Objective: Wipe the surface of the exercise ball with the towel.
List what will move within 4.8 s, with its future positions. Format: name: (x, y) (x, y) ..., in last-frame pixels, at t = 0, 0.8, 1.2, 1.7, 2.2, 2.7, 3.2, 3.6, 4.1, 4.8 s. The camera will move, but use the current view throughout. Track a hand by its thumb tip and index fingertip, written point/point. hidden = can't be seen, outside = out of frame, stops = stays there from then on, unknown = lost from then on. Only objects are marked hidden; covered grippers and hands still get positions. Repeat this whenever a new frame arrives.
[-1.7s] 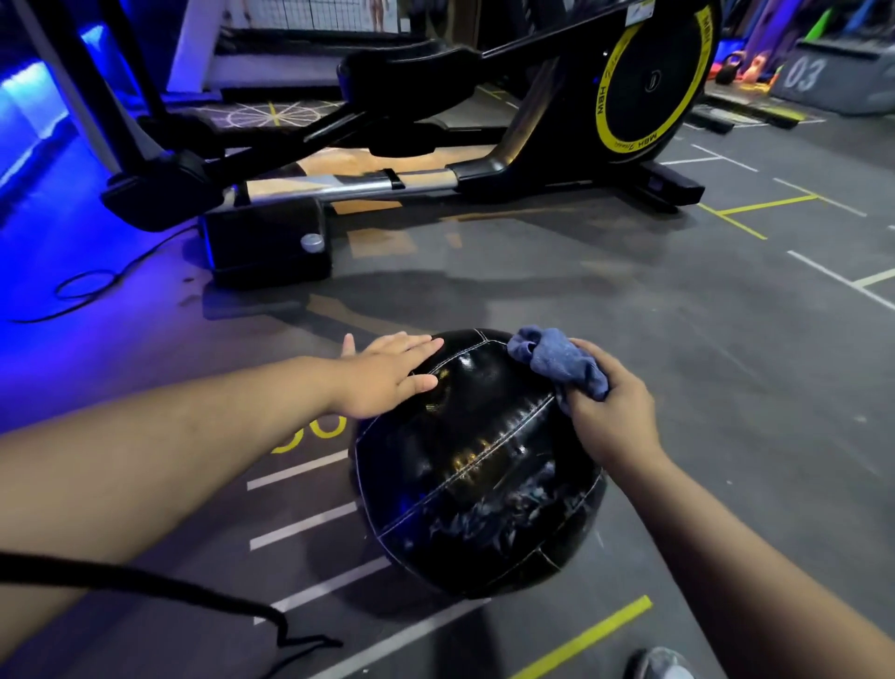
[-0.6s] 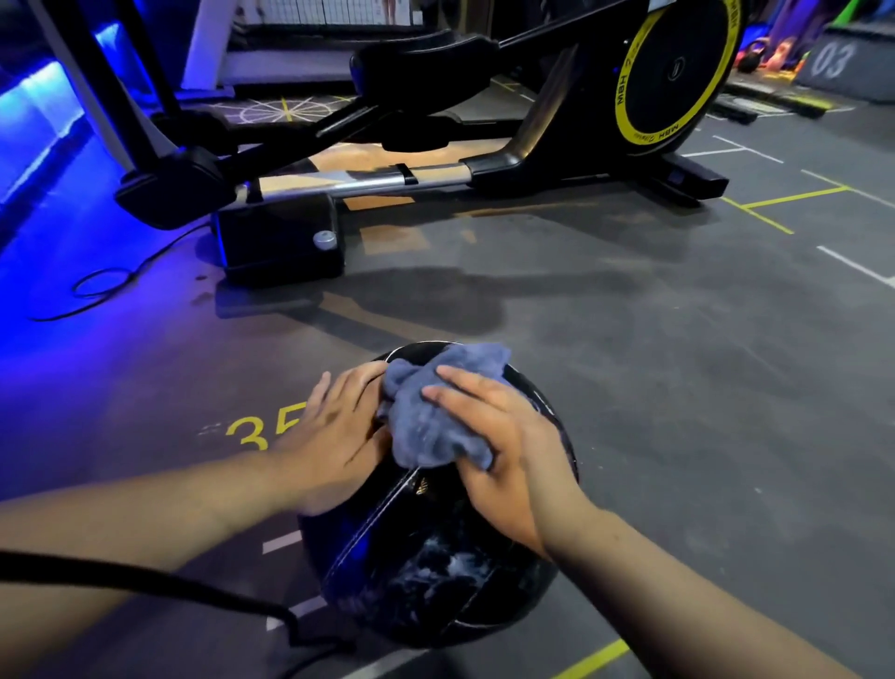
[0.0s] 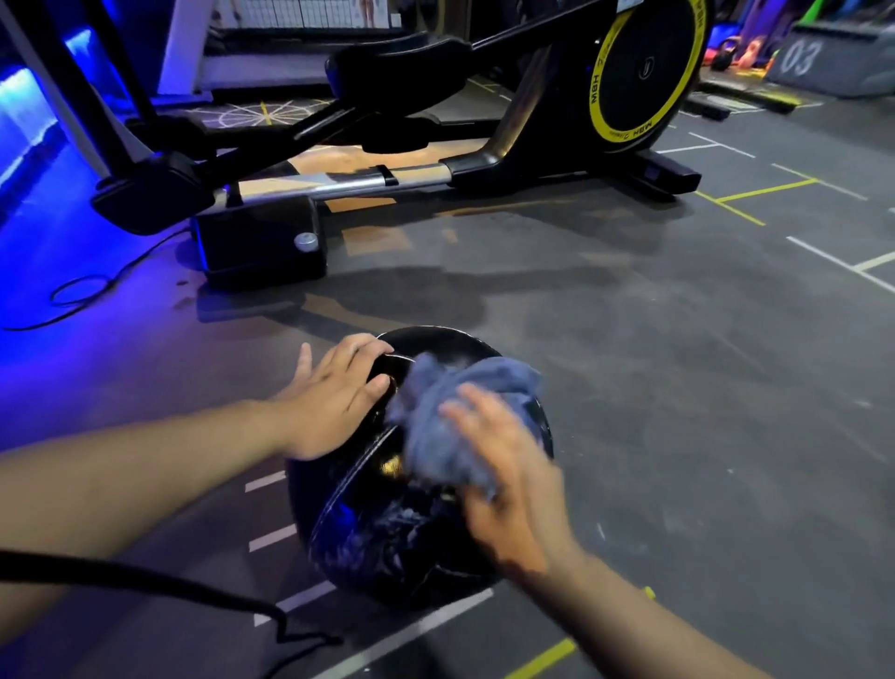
black medicine ball: (420, 466) (415, 453) (419, 455) (419, 452) (421, 440) (415, 433) (410, 429) (408, 422) (415, 440) (418, 485)
blue towel: (463, 417) (462, 400) (455, 418) (451, 471) (495, 347) (444, 464) (424, 453) (441, 380) (427, 322) (471, 452)
left hand: (383, 371)/(388, 346) (367, 353)/(372, 338) (380, 357)/(382, 340) (380, 343)/(382, 332) (373, 344)/(363, 334) (362, 336)/(351, 333) (351, 336)/(340, 335) (341, 335)/(325, 339) (361, 368)/(341, 363) (382, 400)/(401, 372)
right hand: (446, 485)/(422, 434) (446, 464)/(440, 412) (485, 385)/(486, 346) (406, 535)/(399, 488) (485, 352)/(482, 338) (409, 509)/(393, 473) (387, 527)/(372, 494) (415, 397)/(414, 358) (427, 325)/(436, 321) (412, 488)/(438, 437)

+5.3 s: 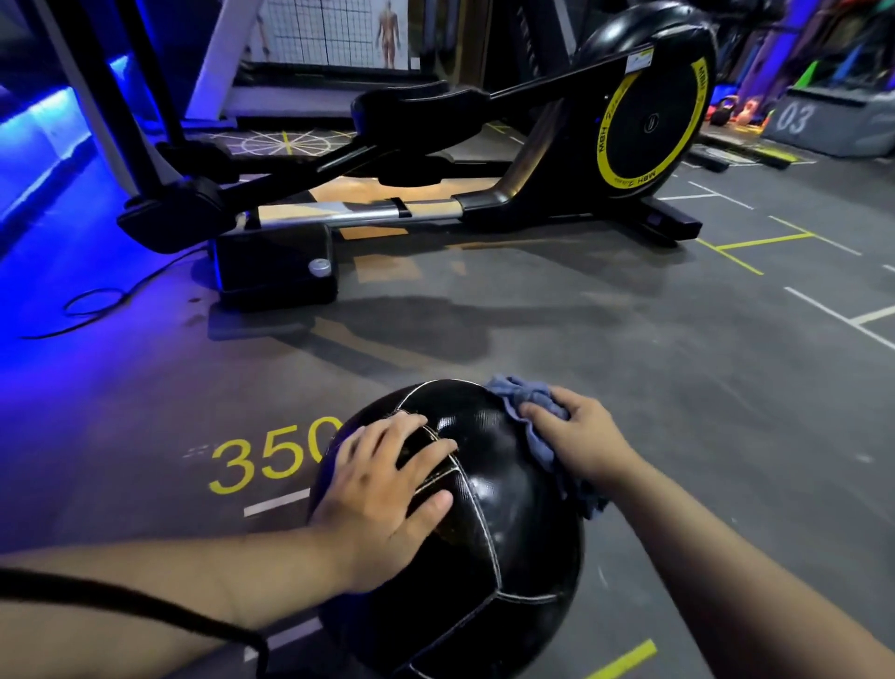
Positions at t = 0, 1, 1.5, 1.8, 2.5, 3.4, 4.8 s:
black medicine ball: (446, 532) (396, 518) (391, 522) (390, 528) (376, 536) (396, 512) (397, 514)
blue towel: (541, 421) (419, 545) (475, 406) (443, 475) (448, 472) (443, 464) (442, 451)
left hand: (442, 487)/(449, 443) (390, 417)/(405, 392) (376, 425)/(397, 400) (376, 434)/(399, 405) (348, 437)/(380, 414) (383, 389)/(406, 382) (379, 392)/(395, 383)
right hand: (524, 410)/(515, 403) (406, 614)/(379, 578) (463, 400)/(452, 395) (415, 543)/(404, 495) (423, 522)/(421, 485) (388, 514)/(385, 472) (395, 476)/(396, 433)

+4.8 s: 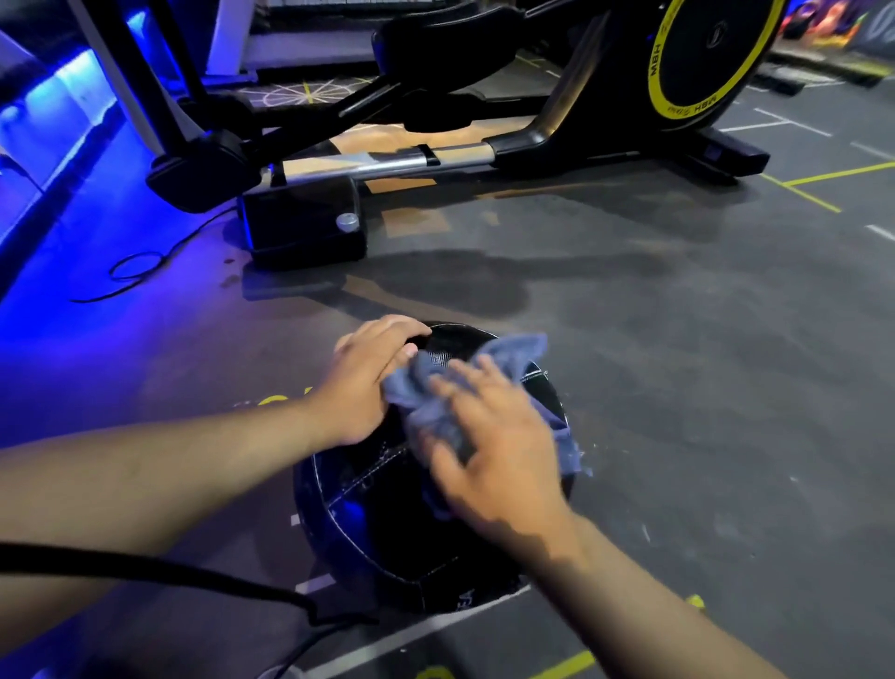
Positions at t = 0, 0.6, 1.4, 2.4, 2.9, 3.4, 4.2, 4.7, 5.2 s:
black medicine ball: (434, 468) (432, 472) (436, 479) (399, 497) (415, 500) (407, 499) (424, 504) (426, 510) (416, 523)
blue towel: (480, 403) (443, 421) (543, 382) (461, 469) (480, 398) (489, 491) (464, 386) (461, 427) (472, 468)
left hand: (411, 343)/(427, 334) (391, 340)/(426, 344) (447, 447)/(433, 345) (405, 409)/(394, 357) (427, 416)/(422, 368) (386, 373)/(363, 359) (384, 363)/(397, 359) (377, 360)/(392, 361) (405, 344)/(406, 363)
right hand: (430, 430)/(429, 385) (386, 493)/(409, 410) (524, 372)/(521, 366) (447, 483)/(453, 410) (461, 353)/(471, 370) (473, 509)/(504, 439) (446, 336)/(450, 329) (437, 512)/(442, 431) (512, 400)/(529, 397)

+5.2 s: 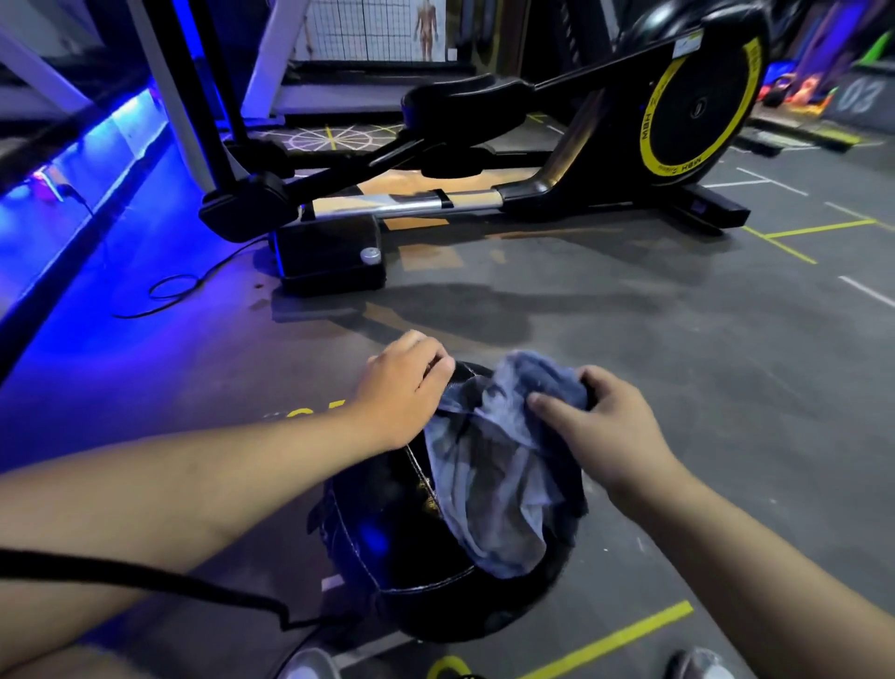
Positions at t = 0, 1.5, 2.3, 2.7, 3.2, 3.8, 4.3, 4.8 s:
black medicine ball: (452, 503) (442, 503) (442, 503) (442, 503) (442, 503) (461, 498) (459, 496) (459, 480)
blue towel: (501, 455) (454, 380) (425, 394) (484, 383) (464, 401) (491, 395) (488, 461) (515, 401)
left hand: (450, 357)/(446, 374) (341, 359)/(341, 348) (425, 373)/(421, 350) (444, 369)/(442, 337) (437, 419)/(449, 356) (444, 476)/(446, 363) (417, 479)/(431, 366) (422, 443)/(432, 354)
right hand: (533, 402)/(547, 400) (527, 362)/(532, 356) (466, 418)/(498, 375) (509, 374)/(501, 366) (440, 386)/(470, 363) (455, 420)/(470, 388) (477, 486)/(477, 443) (502, 405)/(514, 375)

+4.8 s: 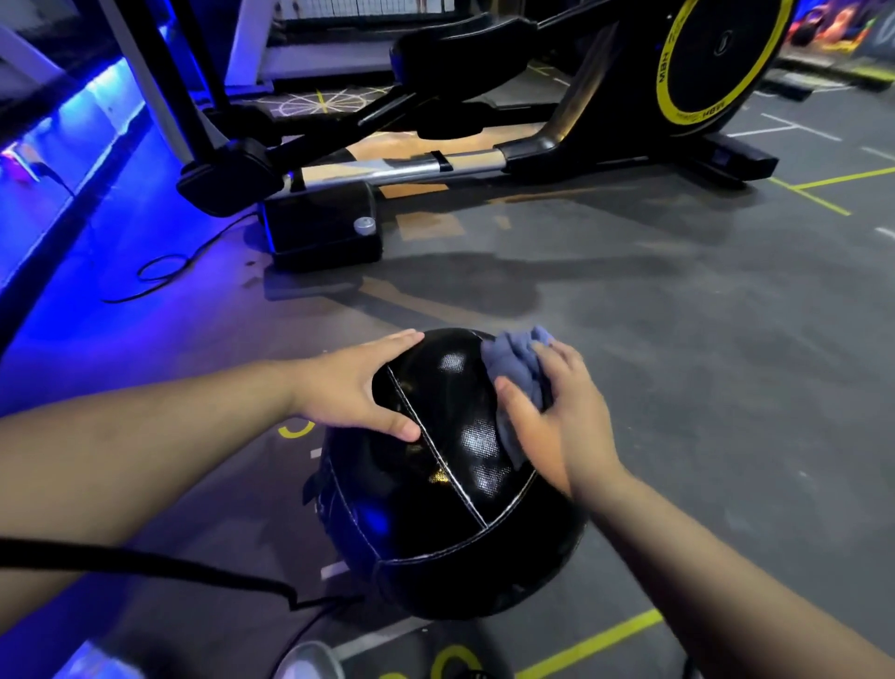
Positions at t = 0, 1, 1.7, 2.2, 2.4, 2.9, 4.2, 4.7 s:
black medicine ball: (453, 473) (465, 479) (457, 494) (402, 459) (407, 459) (415, 444) (442, 471) (448, 470)
blue towel: (517, 378) (510, 347) (512, 354) (510, 382) (543, 402) (440, 471) (527, 354) (459, 333)
left hand: (413, 429)/(423, 328) (420, 457)/(433, 337) (493, 520)/(477, 368) (368, 453)/(382, 337) (378, 455)/(393, 341) (384, 420)/(390, 323) (412, 513)/(430, 367) (415, 496)/(441, 361)
right hand: (502, 383)/(516, 348) (502, 347)/(497, 333) (497, 354)/(513, 347) (496, 378)/(504, 357) (532, 391)/(538, 386) (424, 501)/(411, 461) (509, 356)/(513, 338) (451, 338)/(469, 325)

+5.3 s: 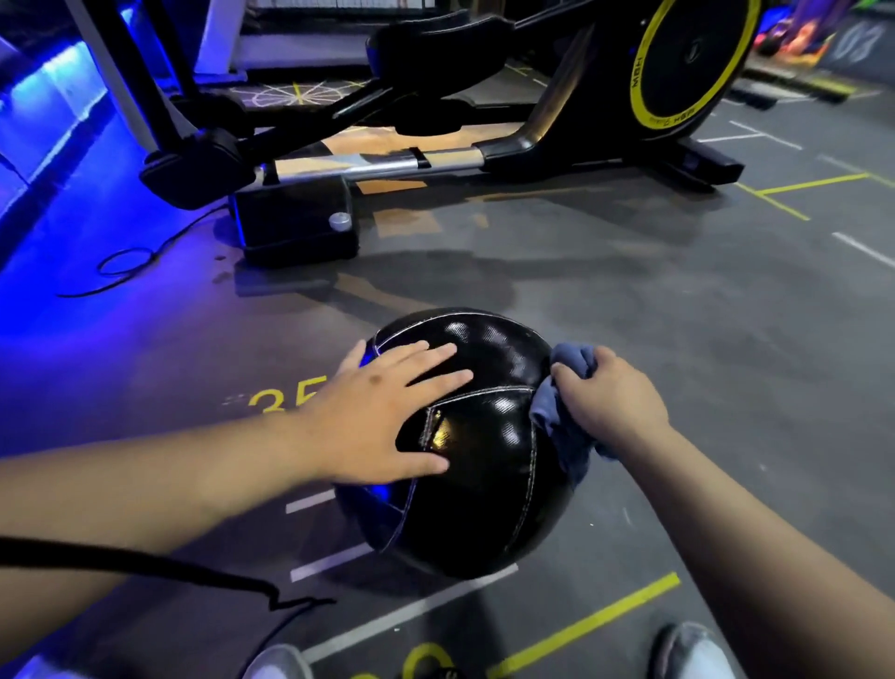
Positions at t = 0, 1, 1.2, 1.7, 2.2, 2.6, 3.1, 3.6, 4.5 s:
black medicine ball: (459, 442) (458, 425) (470, 426) (542, 438) (554, 444) (561, 502) (585, 516) (641, 534) (642, 539)
blue towel: (568, 406) (482, 329) (511, 330) (611, 348) (572, 325) (640, 469) (568, 378) (737, 497) (767, 512)
left hand: (449, 453)/(468, 364) (450, 401)/(468, 338) (405, 339)/(413, 319) (470, 451)/(495, 342) (480, 455)/(481, 371) (495, 504)/(479, 378) (543, 514)/(511, 379) (548, 465)/(530, 432) (492, 413)/(486, 439)
right hand: (566, 366)/(582, 379) (485, 343)/(487, 315) (513, 341)/(524, 332) (608, 371)/(609, 348) (567, 338)/(579, 331) (633, 516)/(610, 458) (579, 404)/(583, 393) (738, 528)/(720, 490) (766, 541)/(742, 499)

